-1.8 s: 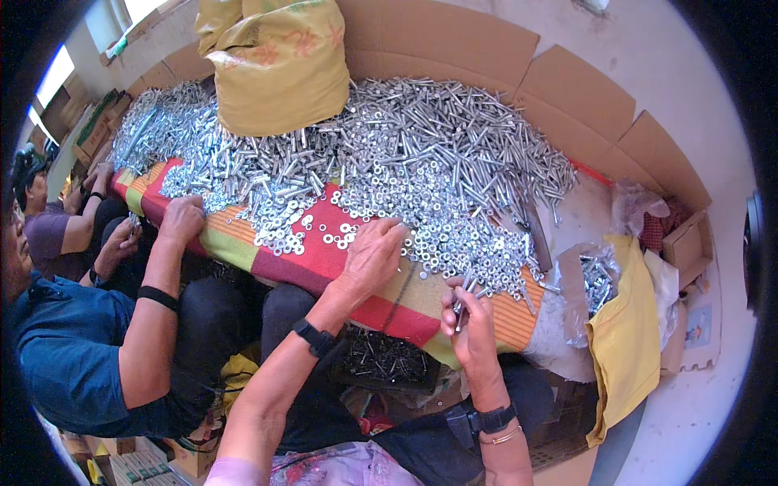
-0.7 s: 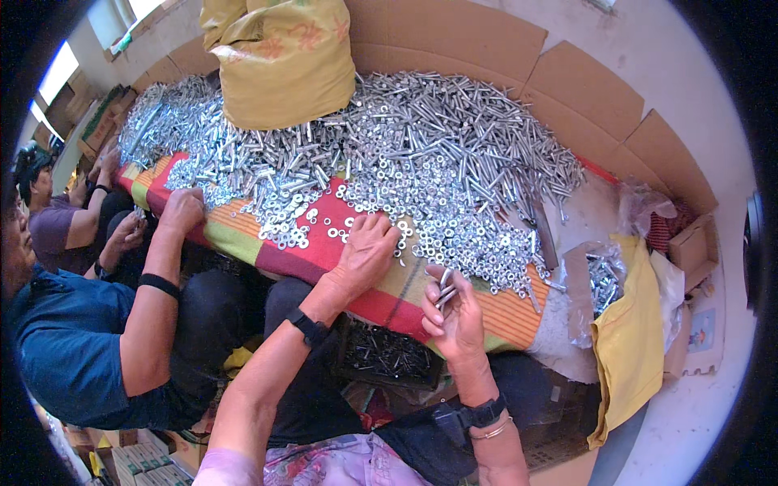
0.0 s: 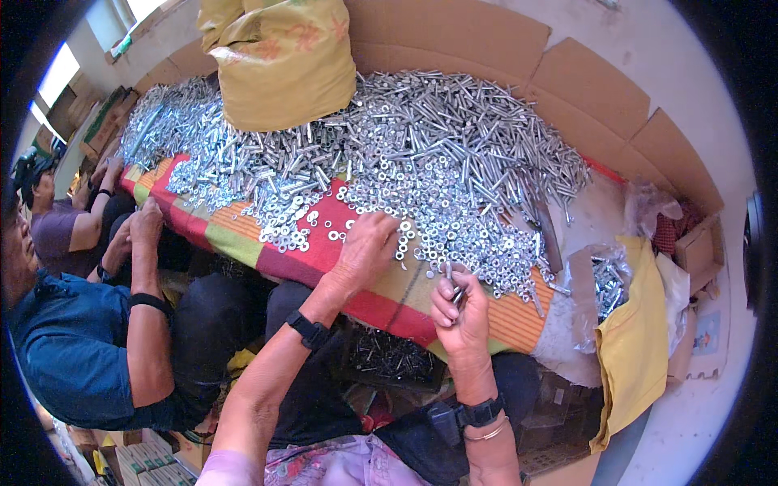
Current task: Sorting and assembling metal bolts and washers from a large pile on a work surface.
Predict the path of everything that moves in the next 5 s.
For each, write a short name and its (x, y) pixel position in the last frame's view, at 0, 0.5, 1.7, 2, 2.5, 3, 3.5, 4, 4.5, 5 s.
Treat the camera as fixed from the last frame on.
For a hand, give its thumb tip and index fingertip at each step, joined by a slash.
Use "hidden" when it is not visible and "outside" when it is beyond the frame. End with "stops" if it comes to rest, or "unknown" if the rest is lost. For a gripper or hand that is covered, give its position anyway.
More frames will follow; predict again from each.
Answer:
bunch of steel bolts: (456, 289) (456, 289) (447, 303) (449, 289) (450, 291) (436, 296) (435, 295) (432, 299) (431, 305) (429, 307)
steel anchor sleeve: hidden hidden hidden hidden hidden hidden (337, 207) (389, 302) (406, 299) (414, 300)
left hand: (396, 234)/(397, 223) (399, 224)/(403, 211) (378, 265)/(380, 250) (359, 250)/(362, 241) (343, 236)/(345, 229) (328, 189)/(317, 185) (343, 214)/(338, 212) (377, 306)/(381, 305) (377, 289)/(380, 281) (371, 269)/(371, 260)
right hand: (461, 273)/(450, 267) (459, 273)/(449, 267) (447, 269)/(434, 268) (454, 274)/(440, 275) (432, 282)/(428, 280) (424, 283)/(417, 288) (422, 284)/(417, 288) (409, 293)/(406, 304) (416, 292)/(402, 299) (417, 290)/(413, 293)

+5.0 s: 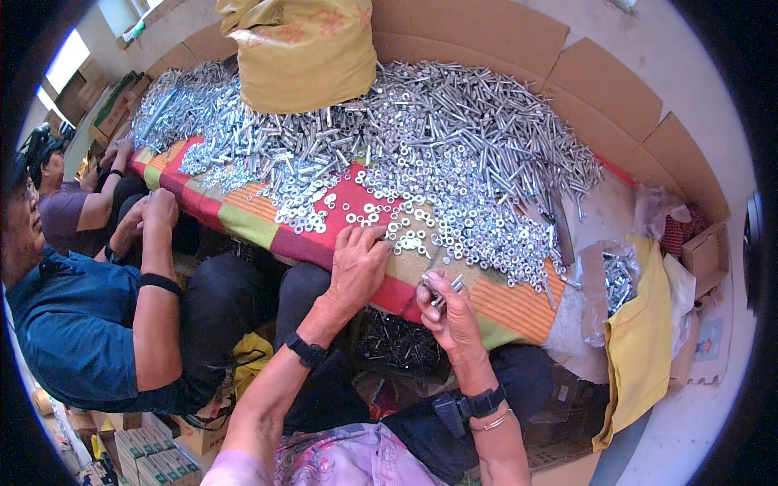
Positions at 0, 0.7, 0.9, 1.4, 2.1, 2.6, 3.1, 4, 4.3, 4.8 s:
bunch of steel bolts: (445, 292) (457, 290) (458, 293) (447, 296) (447, 295) (446, 293) (442, 297) (454, 296) (454, 320) (463, 350)
steel anchor sleeve: (430, 284) (448, 281) (451, 284) (434, 291) (434, 289) (434, 287) (430, 293) (439, 291) (442, 314) (451, 329)
small steel hex nut: hidden (399, 259) (399, 261) (400, 275) stops
left hand: (387, 253)/(388, 244) (395, 259)/(393, 254) (396, 268)/(394, 261) (393, 265)/(391, 263) (386, 239)/(384, 233) (388, 235)/(387, 233) (415, 293)/(418, 281) (422, 289)/(423, 282) (432, 306)/(430, 299) (441, 333)/(449, 322)
right hand: (433, 275)/(430, 277) (454, 273)/(443, 273) (457, 274)/(447, 274) (435, 279)/(428, 281) (436, 278)/(431, 281) (437, 276)/(428, 278) (431, 279)/(426, 287) (443, 279)/(438, 280) (446, 300)/(441, 306) (465, 325)/(469, 313)

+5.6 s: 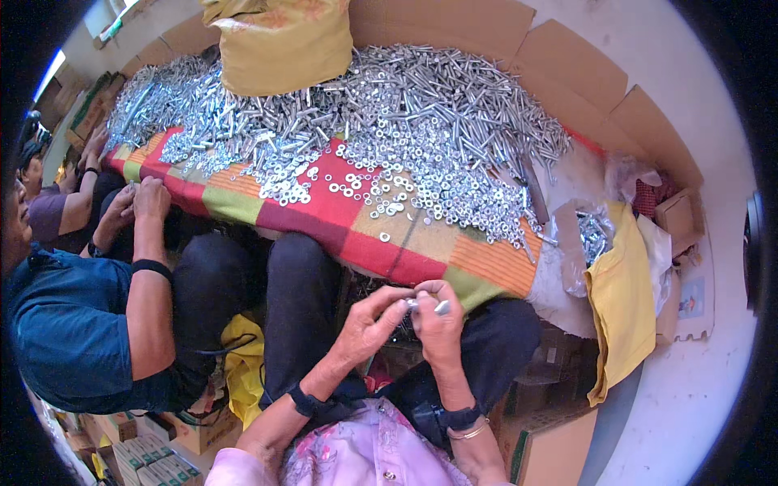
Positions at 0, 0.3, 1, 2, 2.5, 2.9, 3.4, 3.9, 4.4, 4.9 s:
bunch of steel bolts: (439, 307) (454, 325) (416, 313) (414, 243) (412, 251) (422, 249) (431, 245) (430, 256) (424, 256) (417, 258)
steel anchor sleeve: (413, 304) (425, 322) hidden hidden hidden hidden hidden hidden hidden hidden
steel anchor sleeve: hidden hidden hidden (337, 185) (380, 251) (416, 240) (428, 236) (425, 246) (418, 249) (411, 252)
left hand: (405, 306)/(410, 296) (411, 325)/(415, 312) (335, 235)/(341, 235) (324, 178)/(330, 174) (371, 241)/(376, 235) (371, 214)/(373, 206) (378, 212)/(378, 201) (381, 212)/(380, 205) (388, 223)/(387, 219) (398, 249)/(401, 237)
right hand: (422, 292)/(420, 289) (431, 307)/(430, 303) (402, 305)/(403, 307) (413, 239)/(398, 237) (396, 250)/(394, 258) (424, 233)/(411, 239) (436, 230)/(420, 232) (429, 236)/(416, 235) (424, 238)/(411, 241) (414, 243)/(409, 246)

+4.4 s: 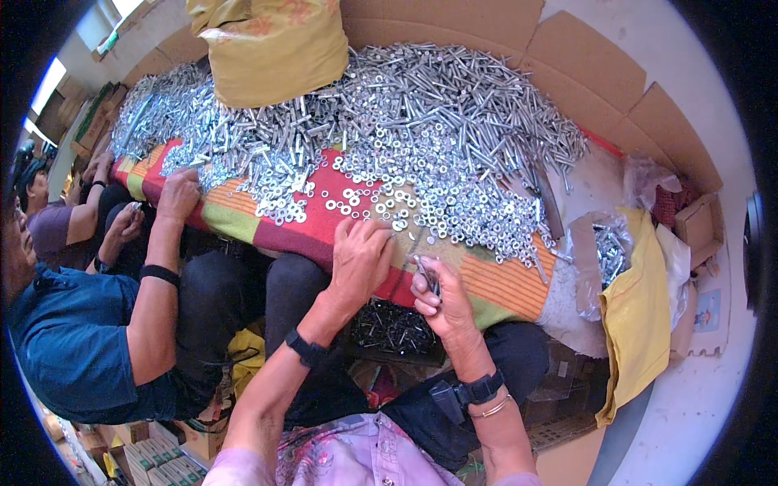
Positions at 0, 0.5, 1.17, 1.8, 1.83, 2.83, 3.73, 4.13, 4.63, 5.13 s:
bunch of steel bolts: (429, 277) (421, 280) (423, 279) (427, 277) (425, 278) (452, 301) (447, 312) (444, 323) (439, 337) (422, 348)
steel anchor sleeve: (423, 270) (414, 274) (416, 272) (420, 268) (419, 268) (431, 297) hidden hidden (410, 338) (402, 340)
left hand: (391, 242)/(390, 237) (400, 272)/(404, 258) (390, 256)/(393, 245) (407, 263)/(408, 257) (407, 265)/(406, 259) (419, 302)/(424, 289) (429, 313)/(433, 304) (424, 328)/(430, 308) (403, 336)/(411, 317) (392, 343)/(399, 338)
right hand: (429, 259)/(415, 261) (418, 264)/(413, 267) (421, 263)/(412, 263) (430, 256)/(422, 254) (428, 258)/(421, 257) (444, 285)/(445, 274) (441, 297)/(434, 302) (419, 307)/(411, 313) (422, 321)/(422, 317) (413, 330)/(418, 323)

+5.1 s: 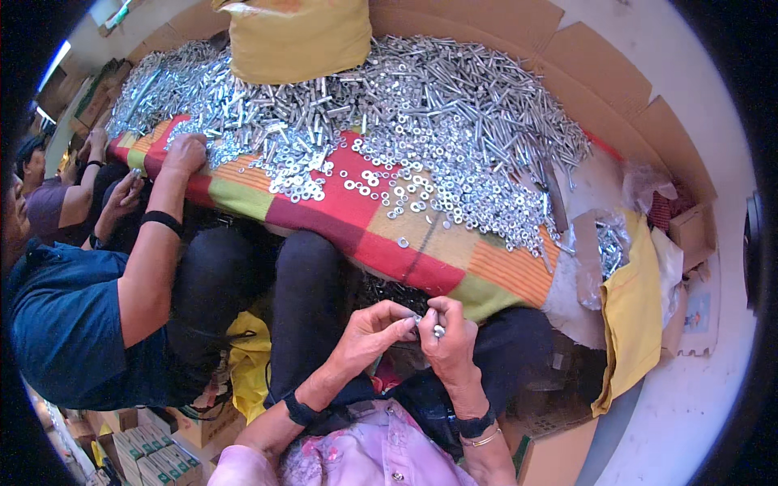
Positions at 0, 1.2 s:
bunch of steel bolts: (438, 329) (475, 240)
left hand: (409, 323)/(415, 318) (334, 142)/(318, 138)
right hand: (429, 311)/(435, 303) (487, 230)/(470, 220)

